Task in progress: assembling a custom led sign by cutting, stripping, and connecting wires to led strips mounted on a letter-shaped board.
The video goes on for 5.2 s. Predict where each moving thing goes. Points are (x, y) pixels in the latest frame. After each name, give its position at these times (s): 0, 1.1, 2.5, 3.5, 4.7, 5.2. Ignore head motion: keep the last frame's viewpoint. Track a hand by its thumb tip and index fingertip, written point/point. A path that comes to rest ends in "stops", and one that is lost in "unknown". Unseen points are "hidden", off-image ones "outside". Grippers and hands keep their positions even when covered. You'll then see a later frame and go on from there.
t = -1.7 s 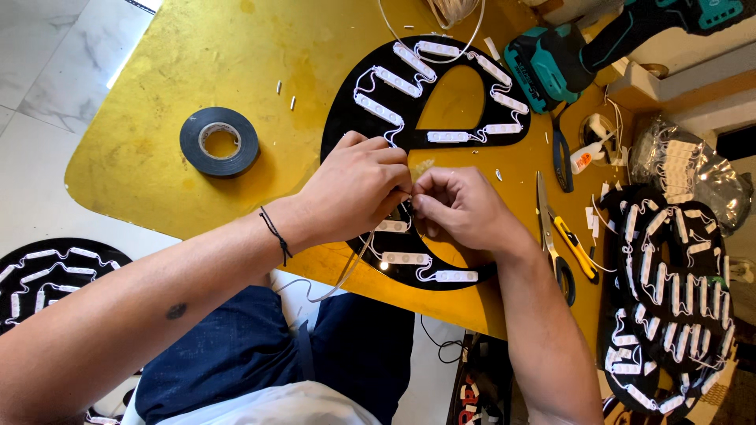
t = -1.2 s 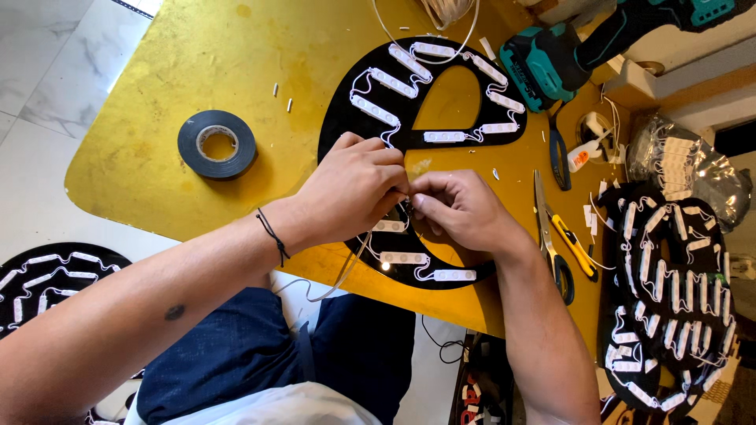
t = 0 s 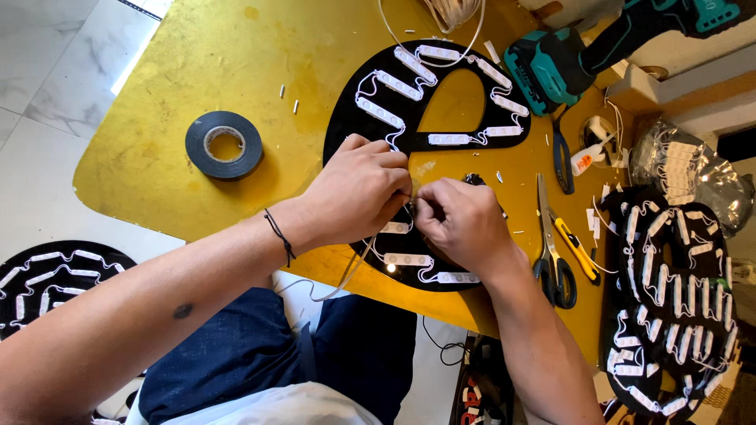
black electrical tape roll: (224, 145) (224, 145) (224, 145) (237, 154) (345, 414) outside
thin white power wire: (354, 266) (356, 265) (372, 263) (372, 269) stops
left hand: (406, 198)/(395, 197) (406, 202)/(398, 198) (411, 203)/(413, 201) (250, 196)/(252, 168) outside/(363, 414) outside
right hand: (420, 197)/(420, 202) (434, 193)/(425, 197) (533, 158)/(524, 163) (680, 172)/(668, 155) outside outside

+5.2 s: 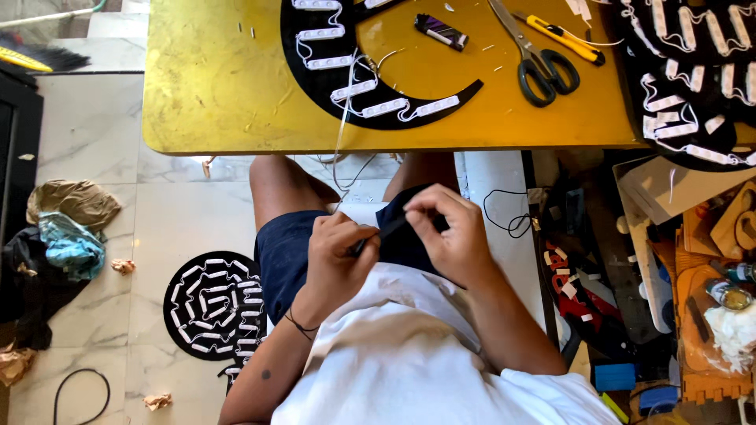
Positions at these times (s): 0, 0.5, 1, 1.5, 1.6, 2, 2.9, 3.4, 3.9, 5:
black electrical tape roll: (359, 244) (356, 237) (344, 239) (338, 229) (341, 227) (339, 228) (338, 225) (298, 149) (264, 83) (264, 83)
black-handled scissors: (528, 51) (529, 54) (551, 62) (436, 226) (433, 228) (434, 233) (417, 229) (479, 137) (458, 126) (538, 60)
small piece of black tape: hidden hidden hidden hidden hidden hidden (380, 219) (440, 116) (417, 104) (372, 41)
left hand: (378, 239)/(381, 238) (372, 226)/(377, 232) (361, 224)/(365, 233) (347, 224)/(356, 222) (347, 223)/(358, 221) (344, 223)/(354, 222) (362, 215)/(362, 223) (300, 66)/(291, 33) (392, 102)/(380, 74) (369, 49)/(365, 34)
right hand: (412, 206)/(410, 210) (534, 80)/(556, 48) (567, 104)/(568, 67) (451, 251)/(438, 214) (450, 256)/(436, 219) (450, 257)/(435, 222) (424, 255)/(414, 220) (484, 164)/(483, 122) (459, 148)/(459, 105) (399, 49)/(387, 17)

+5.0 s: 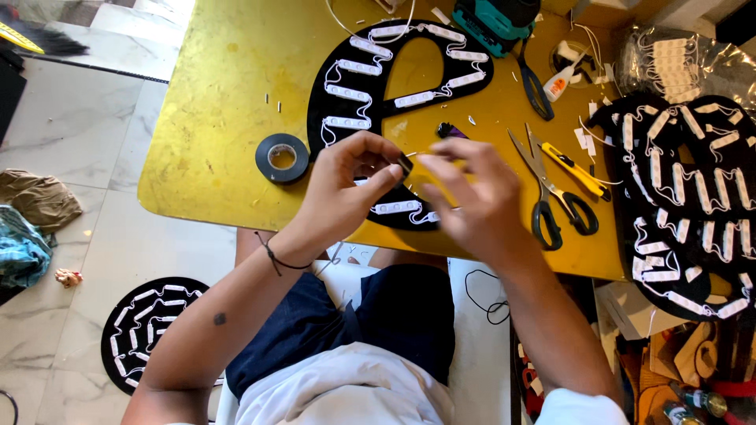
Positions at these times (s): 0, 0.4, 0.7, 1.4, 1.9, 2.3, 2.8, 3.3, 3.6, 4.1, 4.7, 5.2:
small piece of black tape: (404, 163) (392, 140) (407, 123) (398, 143) (388, 154) (389, 151) (393, 147) (393, 139) (388, 144) (390, 149) (391, 140) (389, 143)
thin white power wire: (337, 250) (337, 250) (337, 250) (357, 209) stops
left hand: (400, 170)/(398, 154) (390, 148)/(392, 136) (382, 142)/(383, 122) (383, 159)/(378, 159) stops
right hand: (428, 173)/(425, 150) (390, 145)/(390, 138) (405, 122)/(407, 122) (396, 153)/(399, 143) (393, 160)/(392, 151) (388, 157)/(392, 151) (386, 157)/(392, 146) (397, 146)/(398, 125) (386, 152)/(395, 142) (393, 162)/(393, 107) (384, 149)/(386, 152) (386, 151)/(391, 151)

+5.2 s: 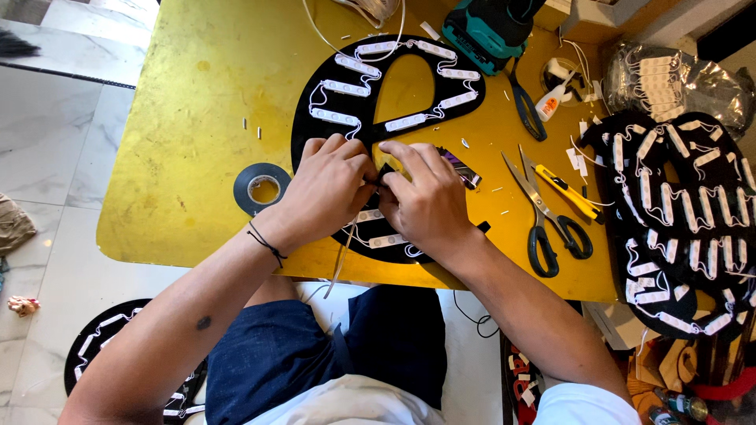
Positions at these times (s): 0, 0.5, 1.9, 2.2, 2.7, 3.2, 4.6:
right hand: (381, 182)/(386, 182) (388, 183)/(391, 181) (376, 199)/(385, 185) (375, 184)/(388, 185) (383, 196)/(393, 186) (388, 180)/(390, 186) (425, 142)/(427, 153)

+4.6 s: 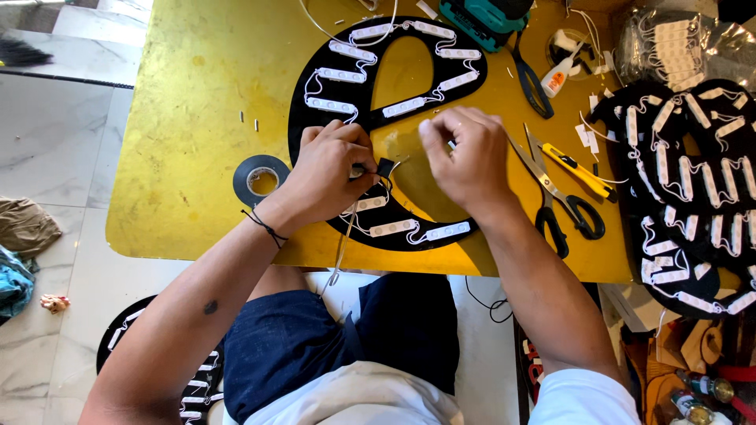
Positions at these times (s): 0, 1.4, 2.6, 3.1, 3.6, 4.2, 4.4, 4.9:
small piece of black tape: (385, 168) (384, 161) (380, 175) (383, 175) (381, 179) (378, 184) (377, 186) hidden
left hand: (374, 182)/(369, 178) (372, 181)/(367, 178) (375, 178)/(374, 174) (378, 177)/(368, 174) (376, 172)/(374, 178) stops
right hand: (421, 125)/(424, 136) (393, 168)/(381, 169) (388, 185)/(391, 183) (397, 172)/(392, 171) (377, 186)/(388, 183) (384, 177)/(391, 181) (382, 188)/(388, 177) (386, 176)/(390, 183)

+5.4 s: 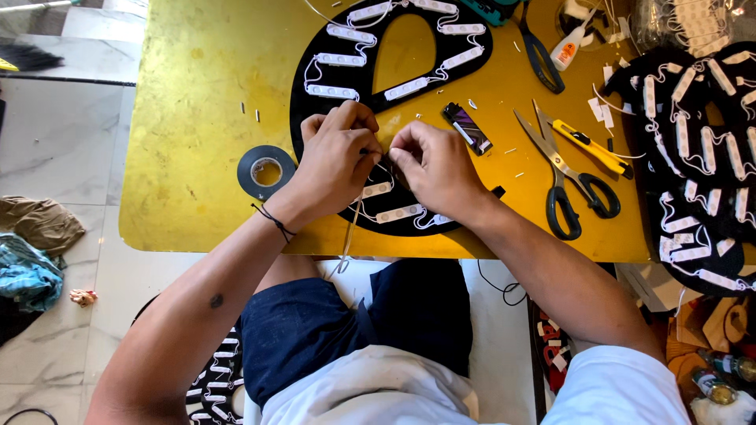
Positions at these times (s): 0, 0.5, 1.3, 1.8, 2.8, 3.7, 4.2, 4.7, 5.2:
right hand: (395, 151)/(395, 150) (394, 152)/(389, 151) (391, 163)/(390, 161) (392, 161)/(393, 161) (380, 167)/(394, 172) (395, 158)/(393, 162) (395, 158)/(391, 163) (393, 163)/(393, 169) (393, 165)/(390, 168)

